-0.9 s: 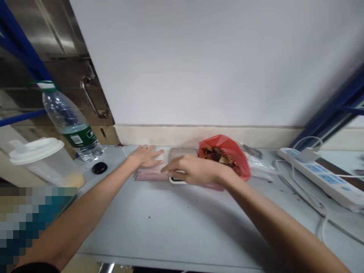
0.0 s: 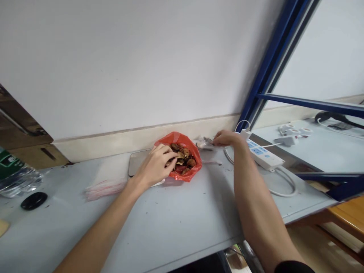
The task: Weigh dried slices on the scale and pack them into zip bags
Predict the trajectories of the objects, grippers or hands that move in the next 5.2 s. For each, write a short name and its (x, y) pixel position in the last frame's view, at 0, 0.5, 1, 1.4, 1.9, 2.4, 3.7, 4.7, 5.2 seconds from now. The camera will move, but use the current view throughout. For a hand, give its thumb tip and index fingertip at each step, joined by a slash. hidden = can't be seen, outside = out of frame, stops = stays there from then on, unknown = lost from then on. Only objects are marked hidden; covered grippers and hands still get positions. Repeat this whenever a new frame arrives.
clear zip bag: (209, 145) (157, 135) (135, 154) (137, 162) (140, 161) (147, 156) (170, 123) (129, 134) (89, 174)
left hand: (176, 158)/(179, 159) (141, 143)/(148, 141) (129, 144)/(122, 148) (137, 153)/(137, 150) (147, 161)/(149, 162) (145, 152)/(148, 153) (166, 108)/(162, 107) (117, 126)/(114, 135) (84, 158)/(83, 164)
right hand: (214, 145)/(214, 143) (167, 130)/(173, 130) (156, 156)/(163, 157) (153, 160)/(159, 160) (153, 158)/(160, 159) (157, 150)/(152, 153) (182, 141)/(180, 134) (153, 143)/(162, 140) (111, 170)/(111, 176)

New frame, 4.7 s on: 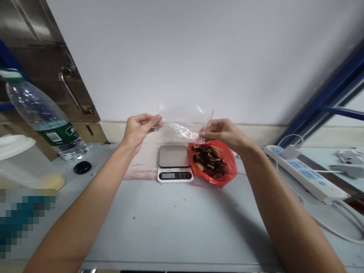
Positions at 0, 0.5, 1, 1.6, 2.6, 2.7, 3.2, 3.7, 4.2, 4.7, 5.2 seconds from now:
clear zip bag: (183, 124) (130, 154) (138, 162) (142, 161) stops
clear zip bag: (243, 163) (243, 163) (243, 163) hidden hidden (248, 157) (242, 139) (182, 144) (179, 154) (179, 156) (181, 158)
red plastic bag of dried slices: (212, 162) (212, 162) (212, 162) (212, 162) (215, 159) (217, 155) (214, 160) stops
left hand: (166, 115)/(159, 123) (125, 139)/(123, 144) (150, 158)/(153, 155) (167, 148)/(168, 142) (203, 177)/(206, 177) (204, 161)/(209, 167) (205, 150)/(202, 152) (170, 140)/(165, 139) (183, 157)/(182, 158) (184, 162)/(185, 166) (183, 163)/(185, 166)
right hand: (197, 138)/(202, 137) (146, 155)/(144, 160) (147, 176)/(145, 179) (207, 148)/(203, 153) unknown

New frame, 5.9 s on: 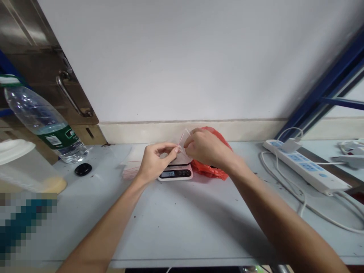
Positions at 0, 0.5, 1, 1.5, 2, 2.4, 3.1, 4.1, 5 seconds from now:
clear zip bag: (180, 149) (195, 122) (209, 129) (221, 109) (187, 120) (143, 139) (141, 160) (136, 156) (136, 156)
left hand: (179, 150)/(180, 151) (178, 120)/(176, 121) (208, 110)/(206, 113) (222, 94)/(219, 94) (164, 122)/(158, 120) (128, 142)/(127, 146) (145, 156)/(148, 155) (159, 155)/(162, 156) (169, 164)/(171, 168)
right hand: (191, 148)/(185, 153) (212, 137)/(203, 111) (238, 141)/(230, 132) (225, 139)/(219, 128) (206, 124)/(211, 122) (163, 125)/(158, 127) (143, 175)/(138, 174) (195, 146)/(200, 156) (208, 152)/(201, 155)

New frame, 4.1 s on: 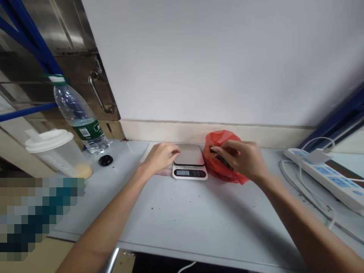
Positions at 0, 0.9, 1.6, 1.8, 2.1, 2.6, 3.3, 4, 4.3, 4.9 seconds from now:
red plastic bag of dried slices: (225, 156) (229, 154) (231, 156) (231, 156) (232, 151) (231, 154) stops
handful of dried slices: hidden hidden hidden hidden hidden hidden (225, 151) (233, 141) (209, 140) (190, 153)
left hand: (175, 152)/(178, 154) (186, 162)/(187, 166) (189, 162)/(188, 164) (189, 163)/(188, 165) (190, 163)/(190, 167) (186, 160)/(186, 164) (186, 163)/(187, 166) (177, 156)/(179, 158) (176, 156)/(178, 157) (176, 158)/(176, 159)
right hand: (215, 146)/(218, 157) (225, 154)/(217, 157) (229, 169)/(223, 153) (233, 167)/(227, 159) (229, 158)/(227, 159) (224, 152)/(222, 147) (224, 159)/(219, 157) (230, 150)/(224, 148) (208, 149)/(202, 145) (192, 161)/(183, 150)

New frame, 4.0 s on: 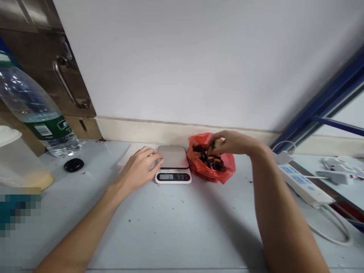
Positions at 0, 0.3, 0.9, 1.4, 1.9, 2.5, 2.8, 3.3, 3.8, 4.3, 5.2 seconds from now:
clear zip bag: (133, 154) (133, 154) (133, 154) (133, 154) (140, 155) (155, 145) (155, 154) (147, 153) (149, 156) (154, 158) (160, 167)
handful of dried slices: (216, 145) (193, 143) (173, 157) (172, 157) (172, 157) (172, 157) (170, 158) (168, 158) (170, 158) (175, 151) (155, 175)
left hand: (161, 160)/(163, 162) (159, 160)/(161, 161) (159, 162)/(160, 163) (138, 167)/(144, 164) (144, 148)/(146, 141) (166, 166)/(155, 130) (165, 171)/(156, 129) (152, 161)/(146, 136) (155, 163)/(152, 148) (163, 168)/(157, 143) (168, 173)/(161, 135)
right hand: (213, 153)/(208, 151) (192, 152)/(186, 148) (176, 165)/(167, 153) (184, 140)/(180, 135) (180, 136)/(175, 135) (163, 146)/(164, 140) (153, 152)/(162, 148) (162, 154)/(164, 148) (170, 162)/(167, 159) (176, 160)/(164, 154) (173, 147)/(163, 142)

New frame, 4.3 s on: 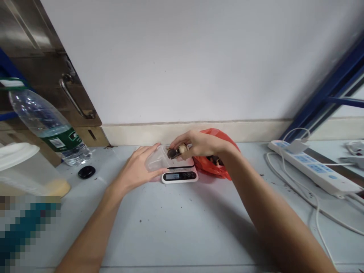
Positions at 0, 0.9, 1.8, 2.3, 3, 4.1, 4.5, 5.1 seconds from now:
clear zip bag: (158, 159) (164, 168) (187, 159) (181, 169) (181, 171) (262, 146) (275, 158) (275, 158)
handful of dried slices: (178, 151) (161, 175) (192, 169) (178, 182) (179, 178) (250, 154) (253, 152) (256, 151)
left hand: (167, 169)/(160, 144) (173, 172)/(163, 136) (171, 151)/(165, 148) (167, 152)/(166, 156) (167, 153)/(164, 163) (254, 134)/(254, 124) (208, 162)/(207, 157) (195, 168)/(200, 162)
right hand: (180, 160)/(168, 154) (174, 147)/(164, 143) (195, 138)/(202, 134) (194, 150)/(191, 144) (182, 152)/(177, 159) (262, 139)/(245, 141) (243, 165)/(234, 154) (216, 165)/(206, 162)

